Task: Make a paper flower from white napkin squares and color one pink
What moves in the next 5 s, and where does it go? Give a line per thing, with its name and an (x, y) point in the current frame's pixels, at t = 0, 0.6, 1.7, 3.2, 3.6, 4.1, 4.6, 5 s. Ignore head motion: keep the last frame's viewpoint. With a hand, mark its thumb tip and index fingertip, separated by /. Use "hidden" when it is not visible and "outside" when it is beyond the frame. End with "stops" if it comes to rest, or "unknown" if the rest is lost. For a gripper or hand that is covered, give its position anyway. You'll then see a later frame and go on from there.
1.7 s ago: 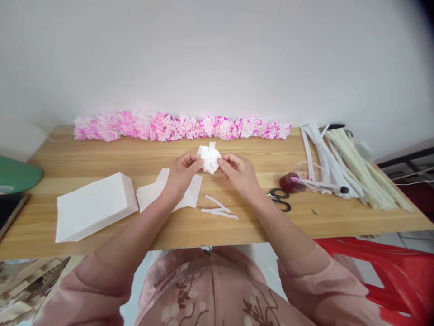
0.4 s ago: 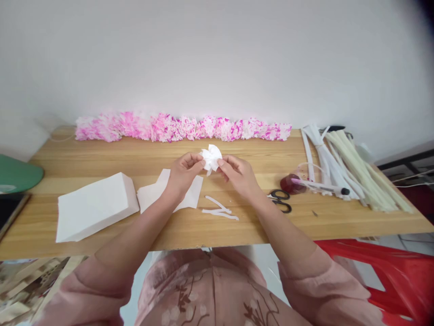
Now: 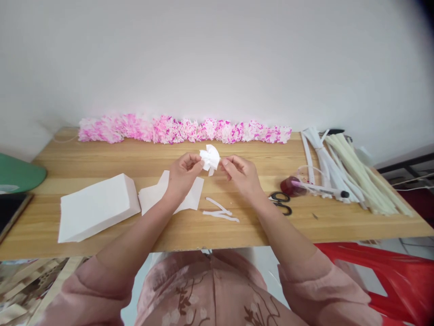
left hand: (205, 162)/(202, 163) (210, 170)/(211, 158) (205, 168)/(208, 169) (210, 170)/(212, 174) (210, 170)/(212, 174) (210, 170)/(211, 174) (210, 170)/(211, 178) (209, 171)/(210, 178)
right hand: (223, 160)/(221, 168) (218, 164)/(219, 173) (217, 167)/(213, 171) stops

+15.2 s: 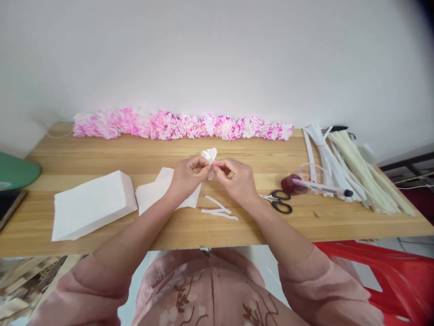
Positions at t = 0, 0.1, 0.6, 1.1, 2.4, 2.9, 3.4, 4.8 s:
left hand: (211, 167)/(209, 171) (212, 168)/(209, 171) (211, 167)/(209, 170) (210, 167)/(209, 172) (210, 168)/(207, 151) (210, 164)/(206, 149) (209, 162)/(205, 146) (216, 158)/(208, 134)
right hand: (216, 167)/(212, 169) (216, 167)/(212, 168) (217, 165)/(214, 166) (217, 166)/(213, 167) (219, 161)/(215, 169) (217, 164)/(211, 166) (218, 160)/(217, 167) (220, 150)/(215, 134)

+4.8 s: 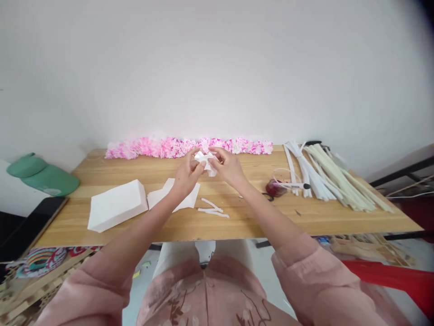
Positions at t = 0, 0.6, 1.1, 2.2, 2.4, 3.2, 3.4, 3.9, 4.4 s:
left hand: (206, 164)/(201, 149) (203, 164)/(197, 150) (205, 166)/(197, 153) (201, 163)/(200, 169) stops
right hand: (210, 160)/(207, 150) (209, 163)/(205, 154) (209, 166)/(208, 153) (211, 163)/(213, 162) (210, 165)/(206, 167) (207, 169)/(207, 170) stops

